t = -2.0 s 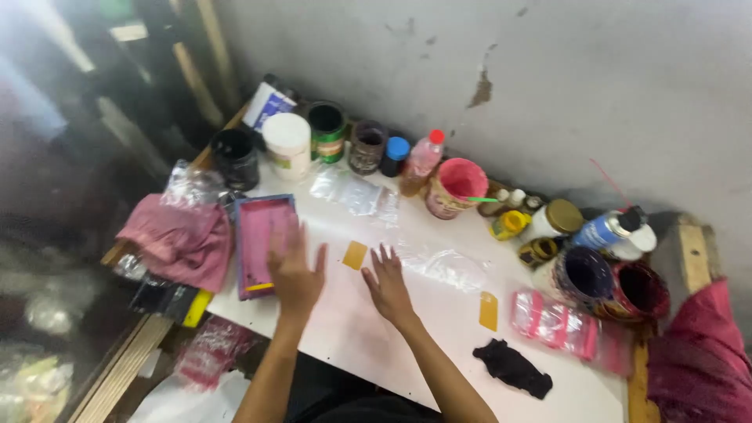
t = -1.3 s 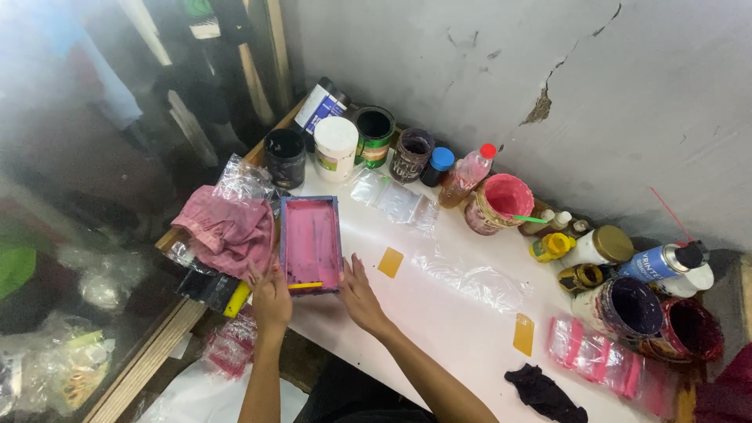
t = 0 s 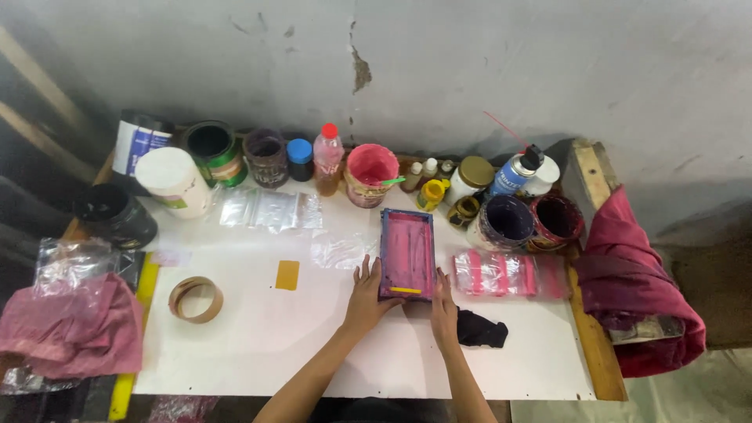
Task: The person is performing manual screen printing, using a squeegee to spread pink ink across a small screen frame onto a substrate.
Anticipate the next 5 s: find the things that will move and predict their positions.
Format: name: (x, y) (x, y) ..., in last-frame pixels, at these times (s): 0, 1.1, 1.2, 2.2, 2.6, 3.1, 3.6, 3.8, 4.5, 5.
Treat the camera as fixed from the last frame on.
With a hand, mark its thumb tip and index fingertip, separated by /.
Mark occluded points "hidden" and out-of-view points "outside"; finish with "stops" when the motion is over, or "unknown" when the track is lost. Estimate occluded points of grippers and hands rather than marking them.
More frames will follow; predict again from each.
small screen printing frame with pink ink: (408, 254) (428, 263) (428, 264) (426, 264) stops
small yellow squeegee: (405, 290) (422, 301) stops
green-handled ink spatula: (387, 182) (387, 182) (387, 182) (387, 182) (415, 186) (424, 205) (466, 278) (461, 291) (460, 299) (433, 210)
left hand: (406, 302)/(379, 258) (421, 310)/(401, 267) (421, 310)/(401, 266) (420, 311)/(406, 269) (420, 316)/(403, 268) (417, 313)/(407, 269) (417, 310)/(408, 271) (418, 311)/(408, 270) (417, 311)/(408, 271) (417, 317)/(404, 271)
right hand: (438, 284)/(436, 270) (455, 287)/(454, 283) (456, 288)/(454, 284) (420, 232)/(437, 217) (408, 182)/(414, 185) (449, 217)/(447, 210) (490, 303)/(486, 296) (484, 313)/(479, 306) (486, 317)/(480, 312) (448, 216)/(447, 216)

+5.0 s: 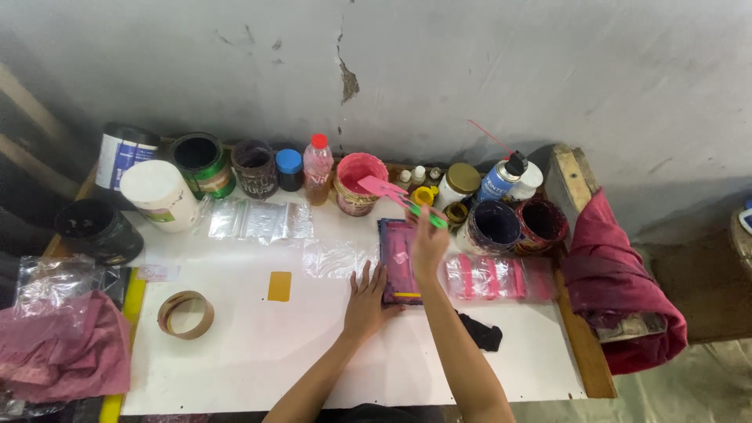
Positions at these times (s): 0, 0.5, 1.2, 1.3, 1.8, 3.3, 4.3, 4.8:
small yellow squeegee: (407, 295) (407, 295) (405, 283) (404, 282) (403, 238) (403, 230) (409, 231) (407, 248)
green-handled ink spatula: (405, 203) (381, 189) stops
right hand: (422, 207)/(420, 206) (398, 255)/(405, 244) (405, 287)/(401, 282) (407, 285)/(401, 281) (405, 241)/(402, 236) (408, 235)/(406, 231) (411, 236)/(412, 239) (411, 253)/(411, 258)

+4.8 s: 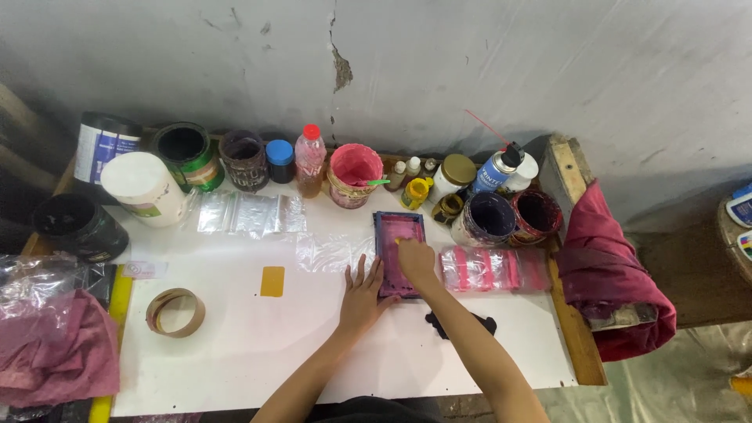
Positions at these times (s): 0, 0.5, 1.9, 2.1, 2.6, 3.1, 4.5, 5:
small yellow squeegee: (399, 241) (410, 248) (409, 234) (396, 240) (398, 239) (400, 222) (395, 274) (396, 274)
left hand: (398, 298)/(383, 262) (400, 298)/(383, 262) (401, 298)/(384, 262) (401, 299)/(383, 262) (399, 298)/(383, 261) (399, 299)/(384, 262) (393, 284)/(384, 257) (384, 258)/(376, 239)
right hand: (403, 246)/(403, 251) (403, 251)/(411, 257) (406, 236)/(413, 243) (397, 244)/(402, 247) (398, 241)/(402, 243) (400, 226)/(400, 226) (407, 277)/(396, 274) (403, 279)/(397, 275)

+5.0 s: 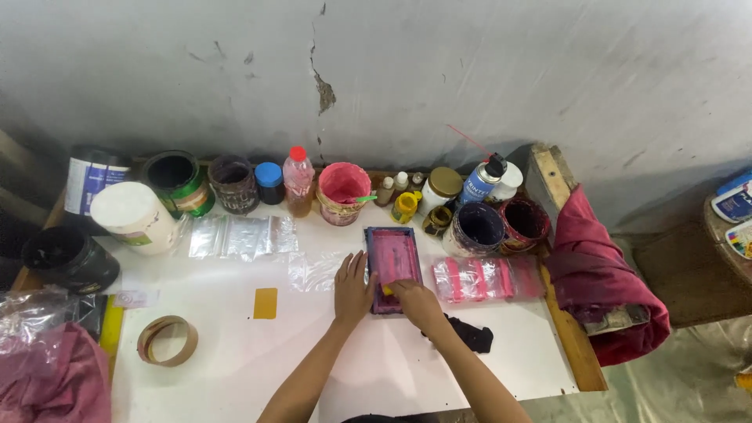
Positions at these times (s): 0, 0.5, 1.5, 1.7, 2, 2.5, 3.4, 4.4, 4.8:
small yellow squeegee: (389, 289) (385, 240) (388, 290) (393, 280) (389, 239) (393, 260) (411, 262) (389, 267) (392, 256)
right hand: (396, 294)/(390, 290) (386, 241)/(380, 243) (397, 294)/(391, 290) (400, 281)/(393, 282) (395, 240)/(388, 240) (399, 265)/(391, 260) (408, 270)/(411, 274) (385, 268)/(394, 273) (388, 261)/(394, 265)

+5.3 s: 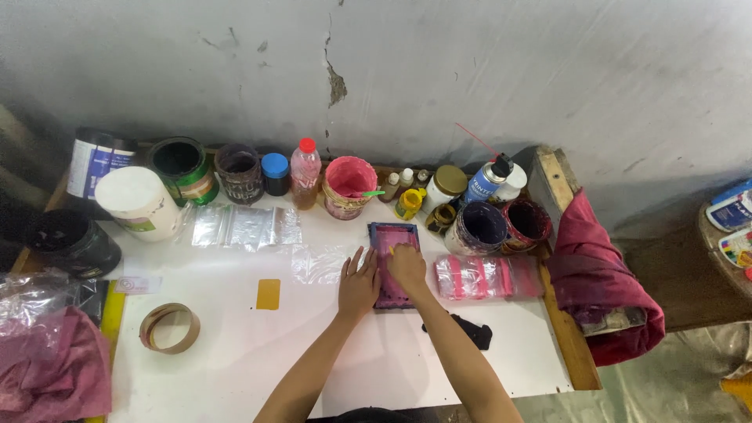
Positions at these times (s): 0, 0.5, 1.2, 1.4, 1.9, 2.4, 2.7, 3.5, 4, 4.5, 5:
small yellow squeegee: (392, 250) (392, 248) (386, 233) (386, 239) (389, 262) (394, 295) (403, 250) (402, 278) (407, 277) (384, 234) (388, 270)
right hand: (391, 253)/(397, 257) (390, 249)/(397, 254) (392, 233)/(390, 236) (389, 239)/(384, 237) (397, 265)/(389, 260) (406, 297)/(396, 293) (413, 255)/(402, 255) (410, 282)/(400, 278) (412, 282)/(404, 286) (388, 234)/(383, 234) (398, 271)/(387, 270)

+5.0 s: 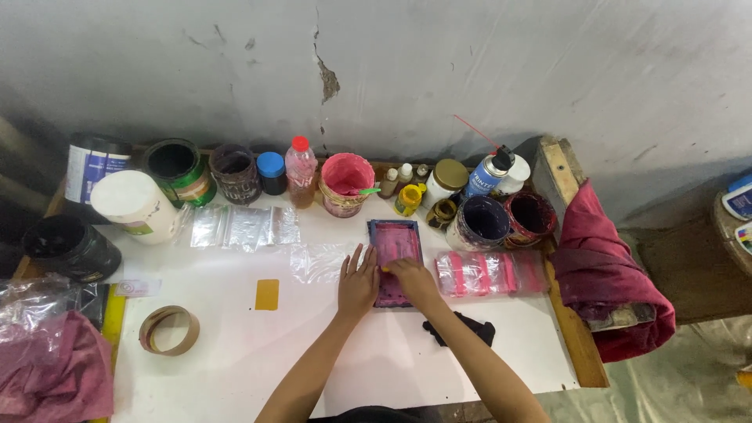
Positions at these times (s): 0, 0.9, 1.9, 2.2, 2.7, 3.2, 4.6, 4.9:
small yellow squeegee: (387, 268) (397, 233) (400, 249) (397, 237) (403, 285) (397, 242) (390, 248) (385, 243)
right hand: (397, 269)/(386, 268) (400, 235)/(392, 234) (407, 250)/(396, 250) (398, 241)/(394, 239) (415, 290)/(403, 285) (399, 243)/(392, 240) (397, 250)/(388, 250) (391, 244)/(381, 241)

